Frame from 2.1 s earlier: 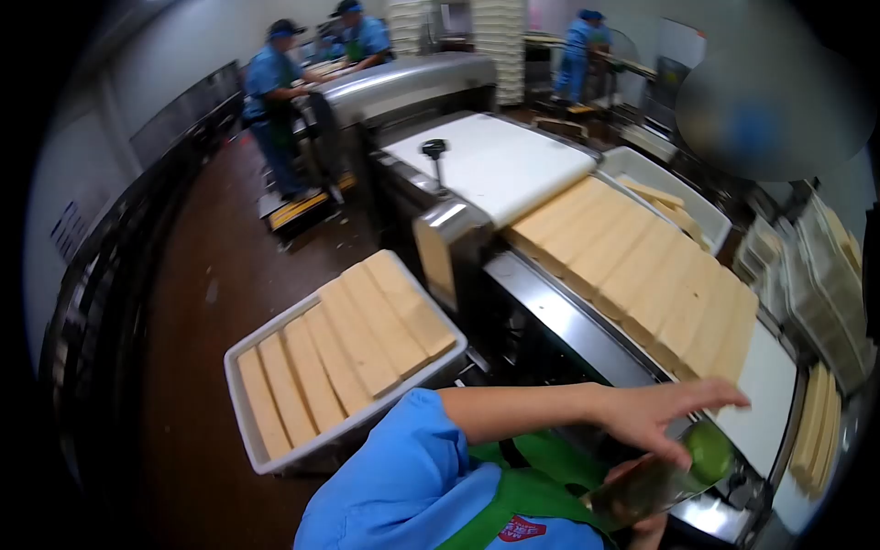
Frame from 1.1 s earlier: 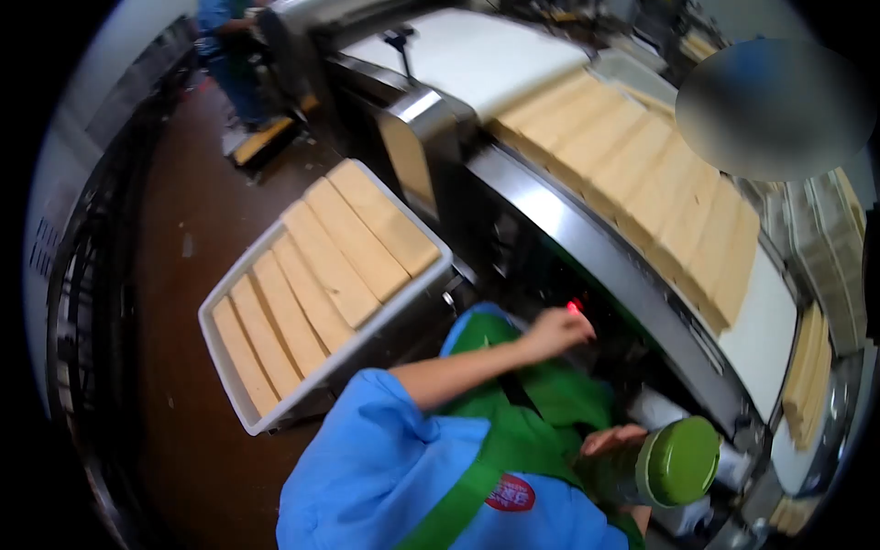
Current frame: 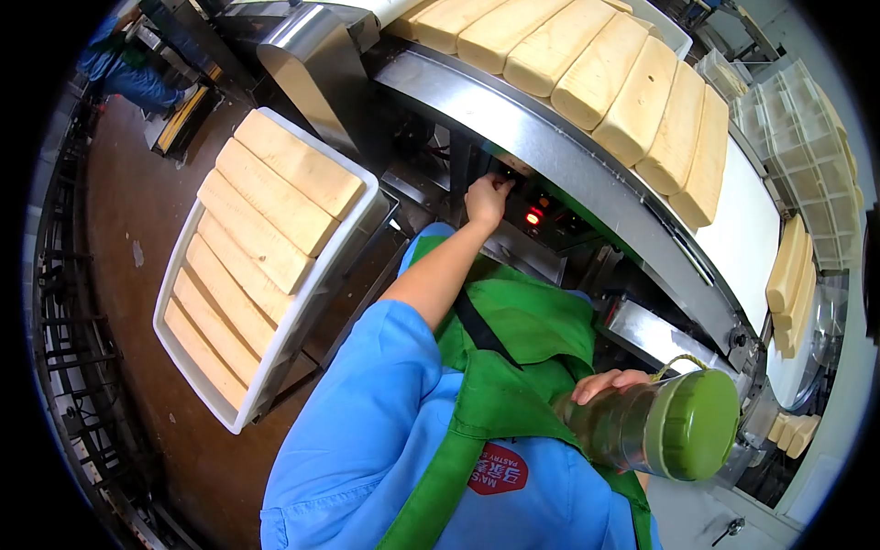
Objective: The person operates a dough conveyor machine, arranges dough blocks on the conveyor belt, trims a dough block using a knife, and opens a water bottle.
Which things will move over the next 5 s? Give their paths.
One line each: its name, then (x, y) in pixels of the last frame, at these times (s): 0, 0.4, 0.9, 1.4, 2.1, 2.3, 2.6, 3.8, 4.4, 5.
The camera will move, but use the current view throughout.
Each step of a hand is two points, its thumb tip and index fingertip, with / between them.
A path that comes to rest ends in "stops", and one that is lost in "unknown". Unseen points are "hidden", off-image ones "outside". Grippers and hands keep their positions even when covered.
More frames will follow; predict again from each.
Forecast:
bottle with green lid: (657, 426) (657, 415) (620, 376) (760, 469) (753, 473) stops
long dough block: (785, 264) (785, 264) (785, 264) (785, 264) (785, 264) (801, 248) (798, 242) (794, 221) stops
long dough block: hidden hidden (802, 280) (802, 280) (802, 280) (802, 280) (802, 280) (755, 244) (735, 222) (735, 222)
long dough block: hidden hidden (804, 325) (804, 325) (804, 325) (804, 325) (804, 325) (804, 325) (797, 303) (776, 264)
left hand: (512, 182)/(503, 183) (512, 181)/(503, 182) (604, 246)/(620, 238) (611, 163)/(614, 158) (626, 170)/(625, 158) stops
right hand: (621, 457)/(612, 374) (620, 452)/(609, 365) (599, 433)/(598, 357) (763, 454)/(766, 463) (769, 397)/(778, 404) (775, 243)/(790, 244) (764, 229)/(781, 241) (763, 294)/(776, 289) (782, 329)/(797, 329) (769, 275)/(783, 272)

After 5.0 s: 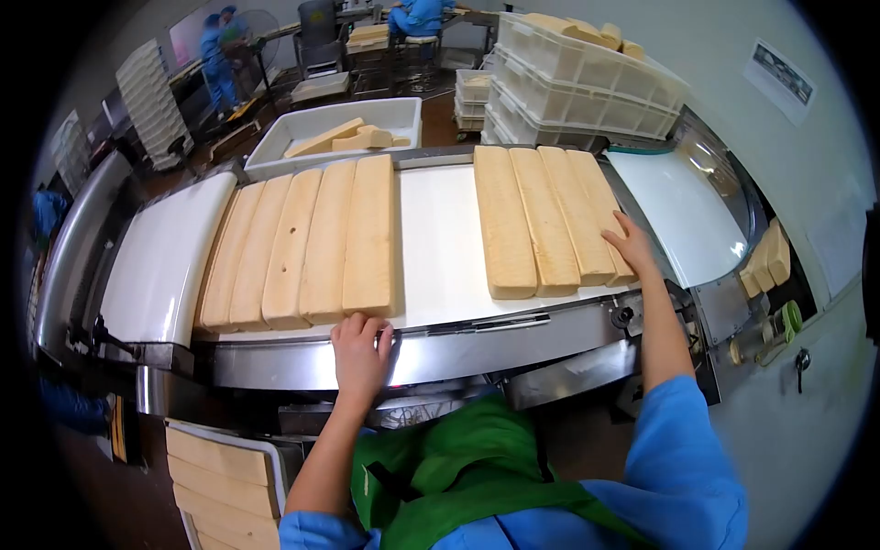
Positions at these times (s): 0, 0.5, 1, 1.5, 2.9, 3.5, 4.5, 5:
long dough block: (503, 221) (396, 239) (278, 270) stops
long dough block: (543, 220) (450, 230) (311, 263) stops
long dough block: (576, 216) (488, 222) (358, 263) stops
long dough block: (605, 216) (519, 216) (403, 253) stops
left hand: (389, 330)/(383, 327) (397, 335)/(389, 330) (398, 340)/(380, 323) (389, 347)/(376, 340) (383, 381)/(384, 383) (383, 376)/(384, 380) (236, 515)/(226, 514) (248, 533)/(259, 532)
right hand: (605, 234)/(617, 213) (524, 246)/(534, 213) (441, 303)/(427, 258) (558, 291)/(571, 265) (552, 304)/(554, 294) (553, 304)/(555, 296) (558, 300)/(559, 286) (556, 301)/(558, 287)

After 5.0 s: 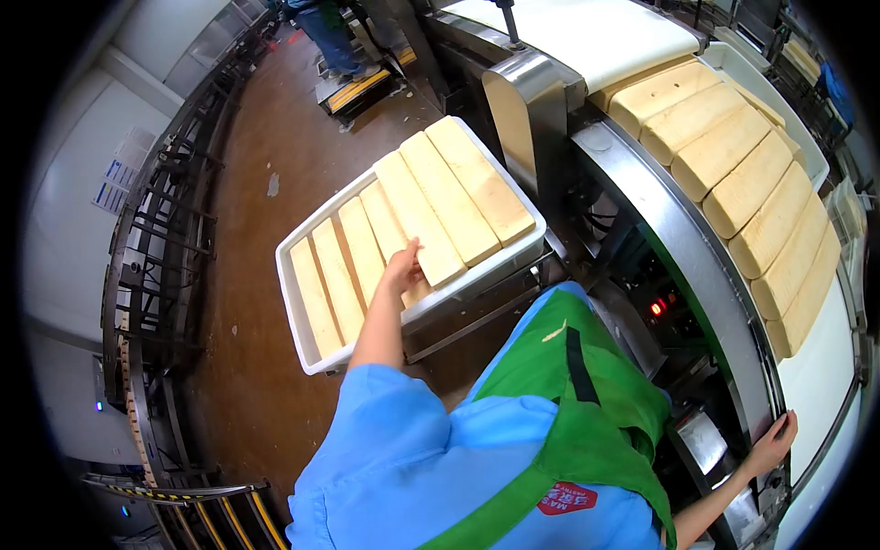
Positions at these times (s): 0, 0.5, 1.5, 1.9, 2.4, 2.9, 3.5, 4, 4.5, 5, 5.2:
long dough block: (418, 220) (417, 219) (845, 319) (825, 307) (836, 298) stops
long dough block: (450, 198) (450, 198) (450, 198) (450, 198) (446, 197) (657, 120) (826, 349) (814, 296) stops
left hand: (416, 247)/(422, 255) (420, 235)/(428, 245) (646, 268)/(657, 219) (422, 230)/(427, 234) (446, 210)/(463, 213) (651, 304)/(641, 222) (673, 258)/(680, 248) (747, 309)/(755, 294) (750, 306)/(755, 287) stops
right hand: (785, 418)/(793, 413) (785, 418)/(791, 414) (810, 365)/(810, 348) (811, 327)/(815, 317) (802, 344)/(817, 338) (697, 370)/(748, 296) (817, 366)/(817, 356) (820, 387)/(832, 388) unknown

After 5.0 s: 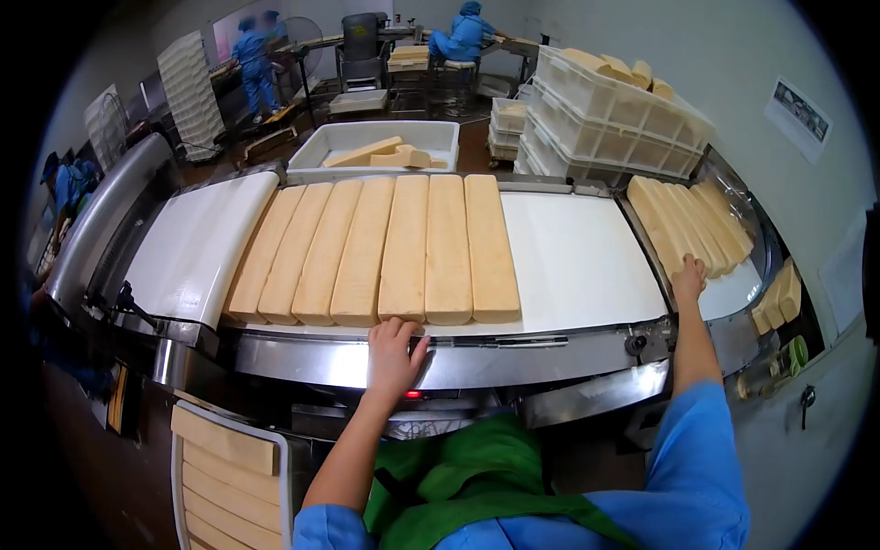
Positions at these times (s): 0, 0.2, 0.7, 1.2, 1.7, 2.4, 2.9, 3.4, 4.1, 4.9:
long dough block: (659, 230) (652, 236) (564, 246) (505, 250) stops
long dough block: (678, 225) (678, 225) (678, 225) (678, 225) (654, 234) (615, 251) (530, 248) (501, 246) stops
long dough block: hidden hidden (675, 233) (675, 233) (675, 233) (675, 233) (675, 233) (659, 238) (530, 247) (530, 247)
long dough block: hidden hidden (693, 233) (693, 233) (693, 233) (693, 233) (693, 233) (693, 233) (668, 238) (561, 245)
right hand: (677, 276)/(688, 258) (658, 286)/(662, 266) (568, 296)/(581, 268) (636, 260)/(651, 240) (664, 274)/(674, 260) (646, 292)/(657, 273) (530, 302)/(538, 272) (645, 281)/(659, 264) (661, 278)/(675, 262) (574, 291)/(586, 265)

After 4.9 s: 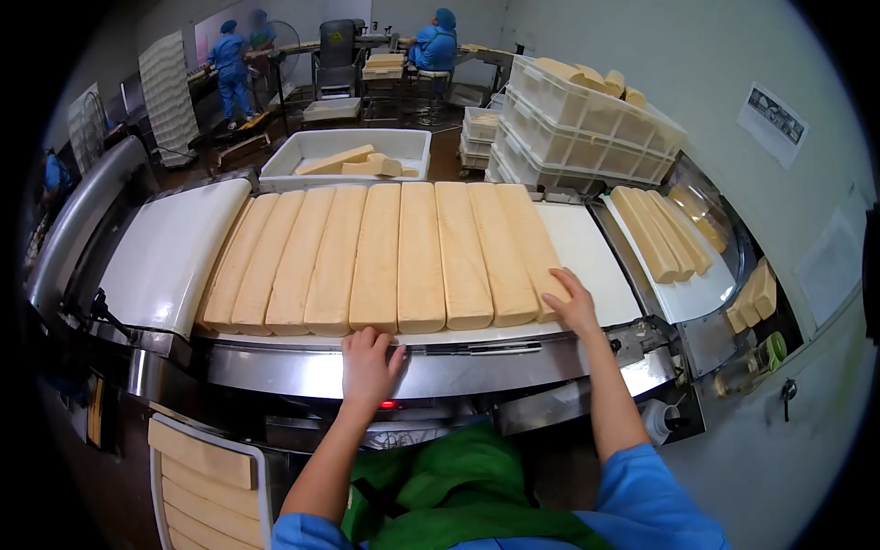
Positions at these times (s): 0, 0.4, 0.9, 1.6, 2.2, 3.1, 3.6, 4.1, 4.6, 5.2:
long dough block: (533, 250) (527, 248) (467, 254) stops
long dough block: (642, 234) (642, 234) (634, 234) (605, 255) (558, 257) (470, 256) stops
long dough block: (663, 232) (663, 232) (663, 232) (663, 232) (663, 232) (618, 246) (580, 251) (522, 250) stops
long dough block: (682, 231) (682, 231) (682, 231) (682, 231) (682, 231) (682, 231) (682, 231) (630, 230) (619, 251) (553, 251)
right hand: (546, 297)/(558, 271) (523, 317)/(536, 279) (639, 282)/(653, 263) (598, 307)/(610, 277) (549, 308)/(567, 294) (623, 282)/(636, 274) (575, 308)/(587, 276) (632, 272)/(650, 255) (634, 287)/(646, 282) (577, 306)/(578, 279)

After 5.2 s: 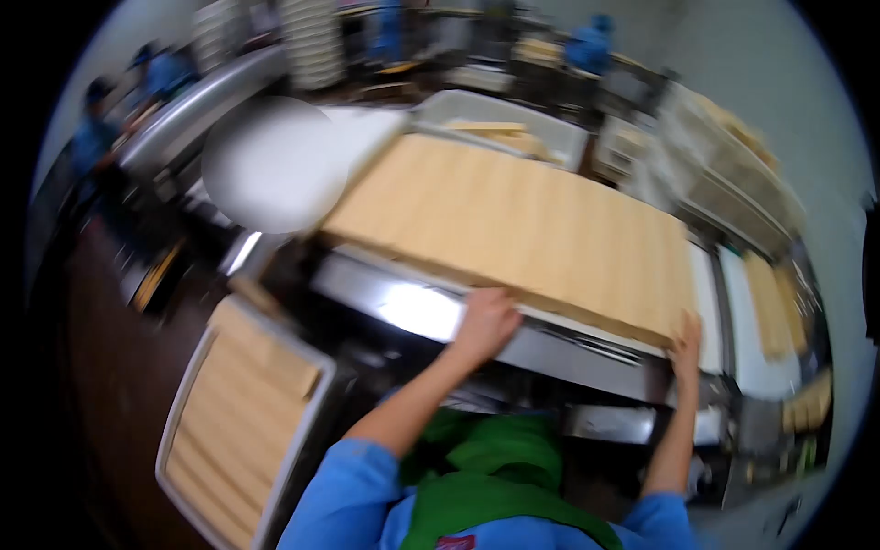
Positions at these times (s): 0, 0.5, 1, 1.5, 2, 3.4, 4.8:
long dough block: (765, 305) (765, 305) (765, 305) (765, 305) (765, 305) (765, 305) (730, 295)
left hand: (517, 313)/(511, 311) (511, 318)/(502, 314) (512, 319)/(503, 313) (508, 337)/(501, 330) (438, 357)/(447, 367) (466, 362)/(469, 362) (417, 391)/(425, 399)
right hand: (674, 340)/(684, 314) (650, 349)/(665, 341) (643, 354)/(651, 351) (643, 356)/(651, 351) (646, 354)/(652, 350) (647, 354)/(650, 349) (707, 327)/(723, 315)

